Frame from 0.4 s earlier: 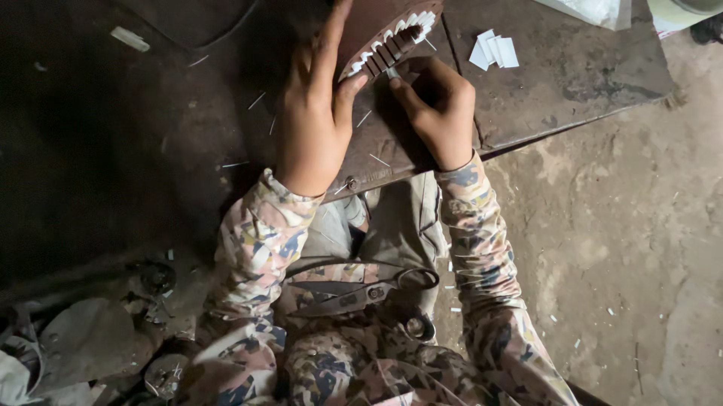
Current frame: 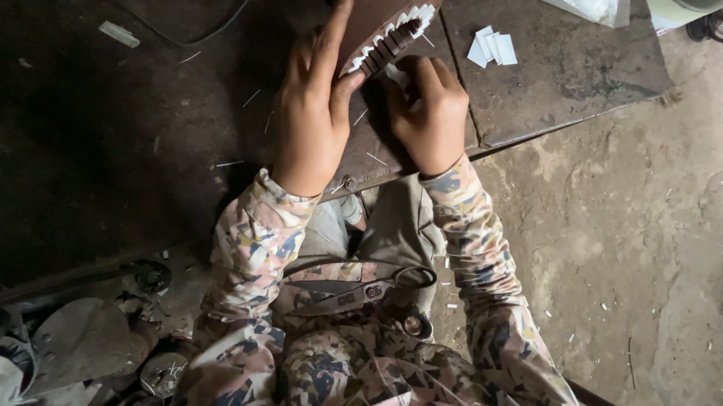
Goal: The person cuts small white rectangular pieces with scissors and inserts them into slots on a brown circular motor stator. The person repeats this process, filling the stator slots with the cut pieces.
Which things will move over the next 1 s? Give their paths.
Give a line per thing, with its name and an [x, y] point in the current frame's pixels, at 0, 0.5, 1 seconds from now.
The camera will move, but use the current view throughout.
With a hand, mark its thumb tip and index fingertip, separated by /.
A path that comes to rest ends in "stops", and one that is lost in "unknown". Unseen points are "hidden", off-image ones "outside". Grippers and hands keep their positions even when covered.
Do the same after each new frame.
small white insulation piece: [396, 76] [381, 84] [395, 66]
left hand: [358, 70]/[339, 12] [347, 72]/[333, 12] [355, 49]/outside
right hand: [392, 85]/[403, 67] [386, 100]/[395, 86] [402, 61]/[436, 70]

